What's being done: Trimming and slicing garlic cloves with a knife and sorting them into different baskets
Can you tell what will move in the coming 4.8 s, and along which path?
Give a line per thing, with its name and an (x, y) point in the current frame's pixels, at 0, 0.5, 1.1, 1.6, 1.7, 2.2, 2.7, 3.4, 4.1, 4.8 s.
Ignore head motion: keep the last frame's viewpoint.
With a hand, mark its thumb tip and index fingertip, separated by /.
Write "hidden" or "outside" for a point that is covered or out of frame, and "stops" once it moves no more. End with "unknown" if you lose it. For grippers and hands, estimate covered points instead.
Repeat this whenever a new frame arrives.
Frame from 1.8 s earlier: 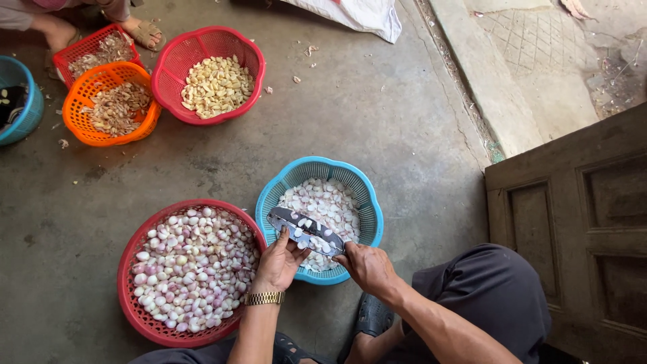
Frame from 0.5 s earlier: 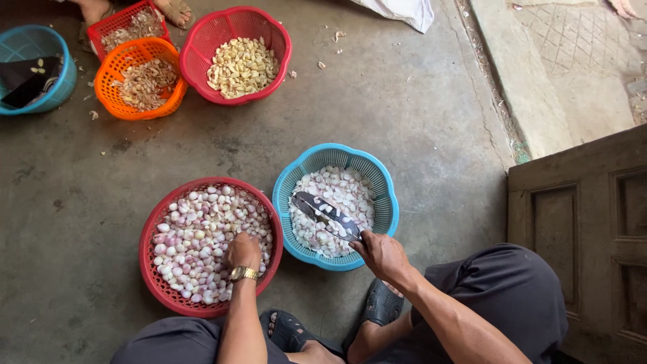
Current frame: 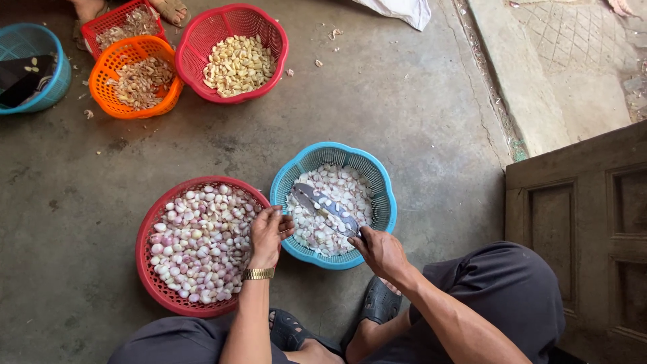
dark slicing knife: (327, 208) (320, 218) (329, 209) (328, 214) (323, 222) (329, 209) (327, 213) (323, 210) (326, 215) (323, 219)
peeled pinkish clove: (277, 211) (300, 221) (314, 218) (315, 225) (308, 224) (319, 221) hidden hidden hidden hidden
peeled pinkish clove: hidden hidden hidden hidden hidden hidden hidden (270, 213) (309, 217) (304, 220)
left hand: (277, 212)/(280, 207) (287, 206)/(299, 208) (302, 210)/(312, 212) (307, 213)/(313, 216) (302, 212)/(301, 217) (311, 216)/(317, 221) (261, 240)/(261, 230) (266, 208)/(269, 210) (301, 209)/(311, 215) (298, 206)/(302, 214)

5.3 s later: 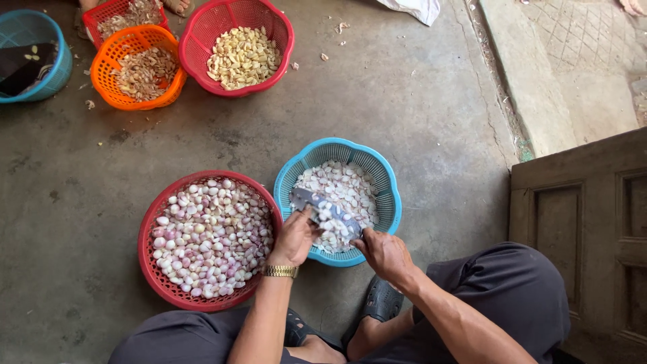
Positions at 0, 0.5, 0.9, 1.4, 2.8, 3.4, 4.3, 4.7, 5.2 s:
peeled pinkish clove: hidden hidden hidden (286, 208) (322, 215) hidden hidden hidden hidden
peeled pinkish clove: hidden hidden hidden hidden hidden hidden (287, 213) (307, 215) (315, 214)
left hand: (306, 207)/(312, 212) (303, 205)/(302, 204) (269, 231)/(267, 224) (284, 205)/(281, 203) (315, 209)/(321, 218) (261, 212)/(259, 208) (281, 204)/(287, 210) (297, 204)/(313, 210) (303, 205)/(318, 208)

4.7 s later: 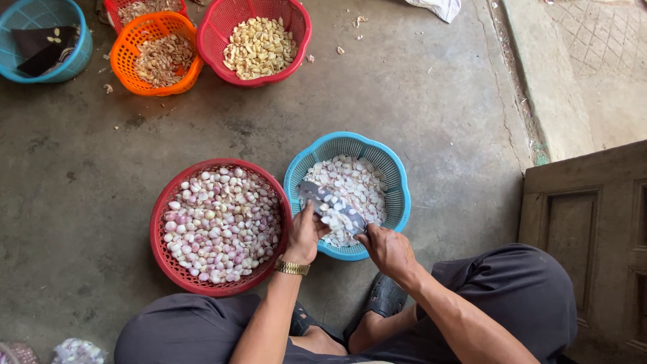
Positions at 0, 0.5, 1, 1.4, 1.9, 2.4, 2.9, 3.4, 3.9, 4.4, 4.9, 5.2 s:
dark slicing knife: (334, 206) (339, 200) (336, 212) (333, 212) (345, 184) (348, 177) (346, 178) (345, 180) (346, 178) (346, 183) (336, 206) (347, 187)
left hand: (307, 198)/(323, 205) (313, 199)/(328, 203) (310, 198)/(317, 203) (298, 194)/(312, 202) (314, 206)/(318, 200) (328, 217)/(322, 219) (322, 193)/(320, 196) (323, 193)/(321, 192) (321, 195)/(319, 192) (315, 188)/(320, 192) (311, 200)/(320, 202) (321, 207)/(320, 201)
right hand: (359, 235)/(373, 240) (363, 232)/(378, 238) (362, 241)/(377, 245) (360, 241)/(374, 246) (364, 218)/(379, 234) (365, 214)/(379, 227) (364, 215)/(377, 226) (361, 217)/(377, 225) (360, 217)/(376, 223) (363, 221)/(377, 228) (363, 236)/(376, 239) (373, 223)/(383, 223)

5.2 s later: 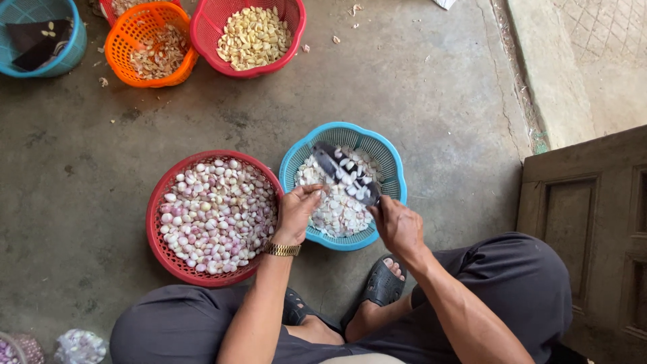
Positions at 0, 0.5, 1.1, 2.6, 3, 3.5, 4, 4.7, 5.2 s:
dark slicing knife: (347, 173) (343, 170) (335, 175) (342, 193) (336, 198) (340, 193) (344, 185) (333, 200) (336, 193)
left hand: (321, 192)/(320, 187) (310, 206)/(312, 196) (319, 201)/(322, 197) (325, 194)/(332, 201) (318, 192)/(324, 199) (244, 215)/(248, 215) (259, 212)/(254, 212) (301, 176)/(316, 174) (311, 182)/(319, 187)
right hand: (372, 208)/(382, 208) (371, 205)/(379, 194) (365, 210)/(371, 198) (366, 225)/(379, 231) (360, 228)/(375, 233) (365, 222)/(375, 225) (363, 218)/(375, 226) stops

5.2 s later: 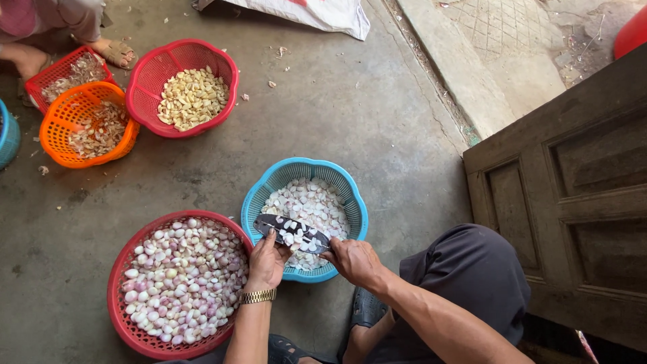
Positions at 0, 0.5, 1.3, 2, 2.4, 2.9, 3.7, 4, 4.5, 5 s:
peeled pinkish clove: hidden hidden hidden hidden (246, 239) (280, 239) (286, 238) (273, 240) (278, 241) hidden
left hand: (270, 229)/(279, 231) (271, 229)/(278, 228) (276, 233)/(282, 236) (206, 267)/(203, 266) (236, 231)/(248, 238) (264, 231)/(284, 228) (279, 231)/(287, 236) (268, 225)/(269, 233) (268, 229)/(276, 240) (225, 267)/(222, 262)

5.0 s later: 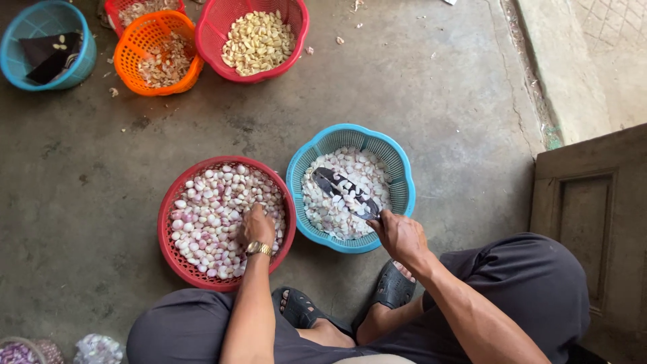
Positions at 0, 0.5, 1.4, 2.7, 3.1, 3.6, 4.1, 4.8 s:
dark slicing knife: (347, 193) (341, 193) (340, 200) (336, 196) (337, 201) (344, 192) stops
peeled pinkish clove: hidden (289, 196) (323, 201) hidden hidden hidden hidden hidden
peeled pinkish clove: hidden hidden hidden hidden (271, 196) (327, 200) (322, 201) hidden
left hand: (266, 215)/(264, 210) (285, 188)/(293, 197) (319, 189)/(322, 193) (254, 219)/(252, 217) (272, 197)/(273, 191) (320, 192)/(328, 201) (317, 191)/(321, 202) (269, 194)/(269, 195)
right hand: (371, 221)/(385, 225) (367, 224)/(381, 228) (369, 229)/(383, 233) (363, 226)/(378, 232) (362, 230)/(378, 234) (369, 223)/(384, 227) stops

